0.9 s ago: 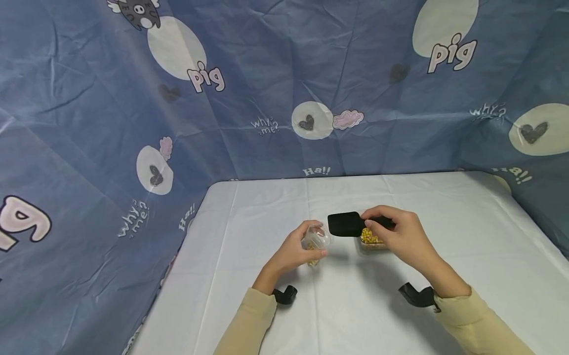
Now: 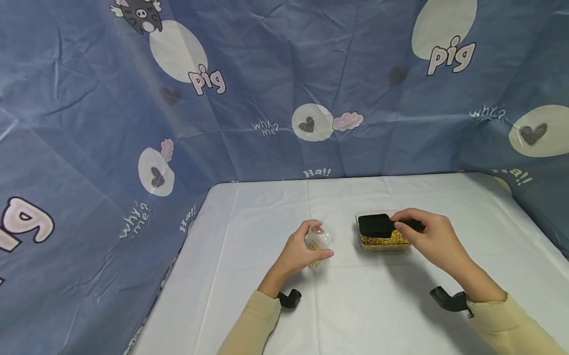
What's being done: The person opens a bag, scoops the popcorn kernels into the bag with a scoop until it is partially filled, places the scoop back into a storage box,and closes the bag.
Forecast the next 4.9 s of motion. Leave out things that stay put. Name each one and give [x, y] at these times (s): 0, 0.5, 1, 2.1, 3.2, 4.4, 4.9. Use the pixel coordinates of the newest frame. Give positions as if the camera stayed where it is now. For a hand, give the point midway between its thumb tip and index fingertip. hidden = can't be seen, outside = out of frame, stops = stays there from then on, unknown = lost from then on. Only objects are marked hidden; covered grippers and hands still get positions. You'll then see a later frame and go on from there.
black plastic scoop: [381, 226] [394, 227] [406, 225] [411, 228] [405, 231] stops
right hand: [387, 223] [398, 223] [407, 221] [411, 223] [406, 226] stops

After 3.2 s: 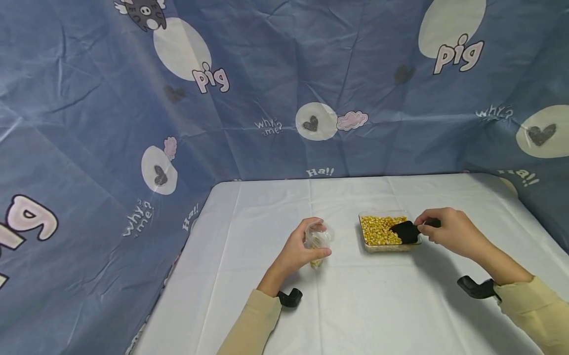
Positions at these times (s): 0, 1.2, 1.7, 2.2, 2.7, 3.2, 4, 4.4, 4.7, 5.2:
black plastic scoop: [409, 232] [404, 233] [406, 232] [410, 232] [412, 232] [410, 230] [409, 226] [410, 223] [408, 221] [405, 217]

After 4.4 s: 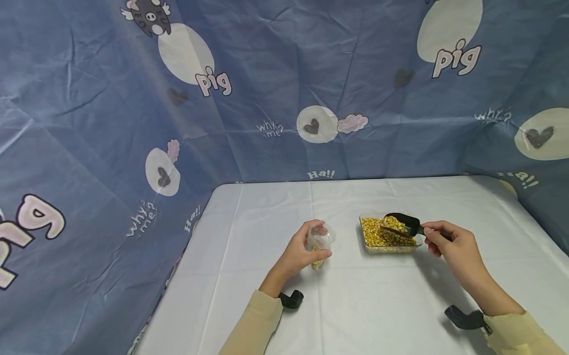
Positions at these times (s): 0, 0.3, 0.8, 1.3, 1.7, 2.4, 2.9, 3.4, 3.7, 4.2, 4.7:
black plastic scoop: [410, 224] [408, 222] [405, 219] [393, 216] [380, 215] [361, 220] [351, 225] [342, 230] [338, 231] [337, 227] [334, 226]

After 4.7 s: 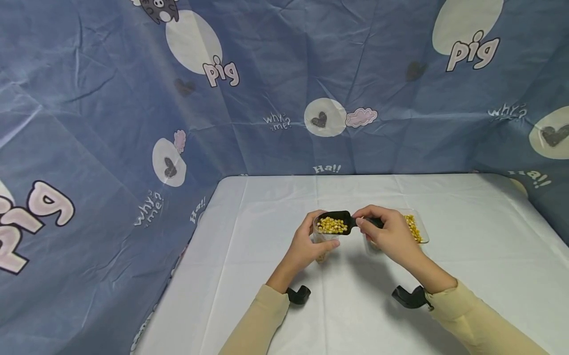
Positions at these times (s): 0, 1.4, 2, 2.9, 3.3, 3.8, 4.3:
right hand: [349, 219] [346, 223] [345, 225] [346, 228] [345, 230] [344, 231] [348, 229]

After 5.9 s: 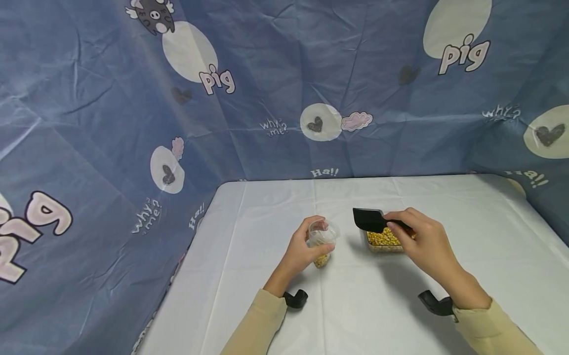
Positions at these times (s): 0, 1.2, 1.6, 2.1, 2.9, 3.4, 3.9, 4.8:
black plastic scoop: [375, 221] [403, 224] [409, 226] [412, 223] [410, 228] [407, 230] [400, 229] [407, 229]
right hand: [381, 224] [406, 226] [412, 228] [415, 228] [410, 230] [407, 227] [400, 227] [410, 227]

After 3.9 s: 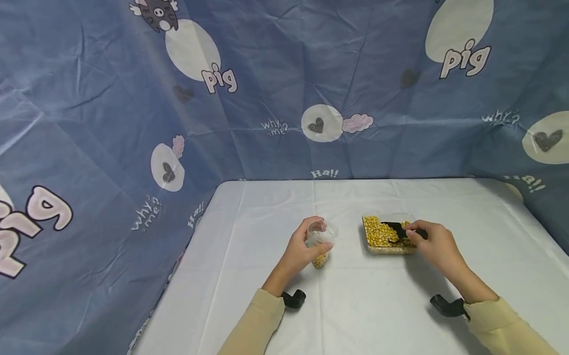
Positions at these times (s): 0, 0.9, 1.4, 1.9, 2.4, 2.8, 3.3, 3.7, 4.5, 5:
black plastic scoop: [399, 231] [406, 230] [408, 230] [410, 230] [411, 230] [410, 229] [411, 228] [413, 229] [413, 227] [409, 220]
right hand: [399, 229] [410, 229] [413, 230] [416, 228] [416, 228] [417, 228] [417, 227] [419, 228] [420, 227] [417, 222]

